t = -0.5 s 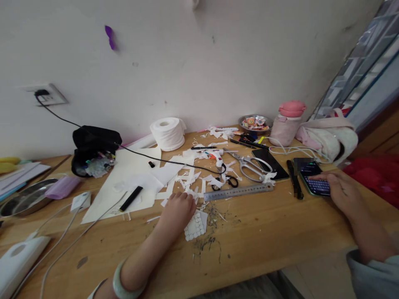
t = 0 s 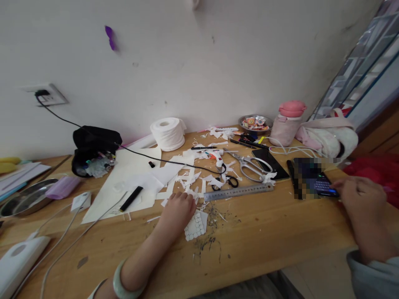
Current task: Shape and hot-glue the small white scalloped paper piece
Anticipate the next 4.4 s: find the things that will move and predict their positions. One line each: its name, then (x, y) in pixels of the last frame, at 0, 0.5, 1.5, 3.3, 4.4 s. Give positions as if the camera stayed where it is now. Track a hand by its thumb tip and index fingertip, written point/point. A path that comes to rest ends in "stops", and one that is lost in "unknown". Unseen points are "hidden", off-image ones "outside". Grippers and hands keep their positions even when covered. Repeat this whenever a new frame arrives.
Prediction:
black smartphone: (315, 178) (315, 178) (315, 178) (307, 197) (304, 196)

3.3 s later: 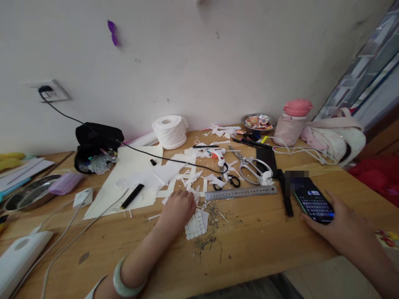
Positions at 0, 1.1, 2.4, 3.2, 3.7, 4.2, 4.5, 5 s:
left hand: (191, 199)/(190, 204) (187, 195)/(190, 198) (187, 194)/(188, 184) (187, 194)/(191, 188) stops
right hand: (304, 209)/(323, 191) (345, 209)/(334, 210) (338, 207)/(325, 206) (340, 208)/(329, 208) (337, 206)/(327, 206) (338, 207)/(329, 207) stops

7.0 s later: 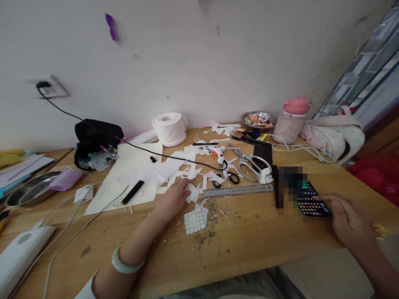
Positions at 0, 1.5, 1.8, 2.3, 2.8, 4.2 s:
left hand: (187, 190)/(190, 184) (187, 190)/(191, 190) (189, 189)/(193, 194) stops
right hand: (331, 203)/(316, 199) (333, 203)/(319, 199) (316, 203)/(306, 192) (320, 202)/(309, 192) (324, 203)/(311, 194) (318, 207)/(305, 199)

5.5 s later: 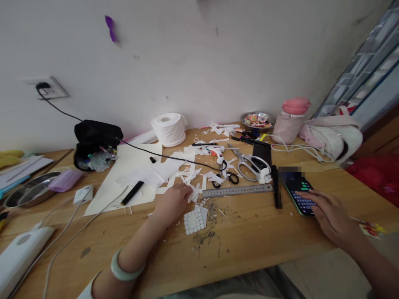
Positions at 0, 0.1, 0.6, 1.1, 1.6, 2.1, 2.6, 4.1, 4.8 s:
right hand: (310, 206)/(298, 195) (310, 206)/(298, 196) (322, 202)/(309, 193) (321, 200)/(309, 194) (323, 202)/(311, 196) (332, 202)/(319, 200) (330, 202)/(318, 197) (335, 206)/(323, 203) (331, 203)/(319, 201)

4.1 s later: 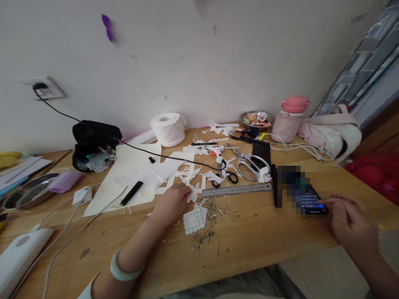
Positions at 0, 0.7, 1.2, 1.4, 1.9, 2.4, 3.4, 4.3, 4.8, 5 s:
right hand: (334, 204)/(322, 202) (330, 201)/(318, 199) (314, 203)/(303, 193) (310, 204)/(301, 193) (327, 202)/(314, 197) (326, 202)/(314, 200) (308, 206)/(296, 197) (327, 199)/(316, 194) stops

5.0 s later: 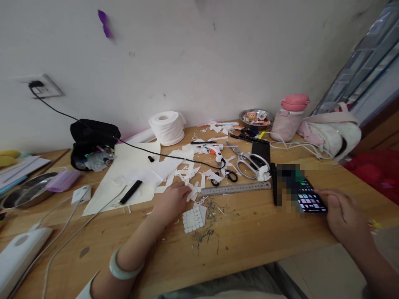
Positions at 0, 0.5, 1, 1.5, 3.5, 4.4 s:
white and orange hot glue gun: (216, 151) (216, 151) (216, 151) (216, 151) (219, 163) (214, 167)
small white scalloped paper piece: (193, 192) (192, 192) (190, 184) (195, 189) (186, 179) (188, 173)
white sheet of round adhesive dots: (194, 218) (194, 218) (194, 218) (207, 219) stops
left hand: (186, 191)/(189, 197) (185, 192)/(186, 186) (190, 188)/(184, 183) (194, 186)/(191, 184) (191, 179)/(192, 178) (186, 172)/(186, 179)
right hand: (329, 198)/(316, 194) (282, 200)/(274, 199) (198, 212)/(203, 205) (212, 218)/(216, 218) (212, 170)/(215, 174) (207, 174)/(210, 178)

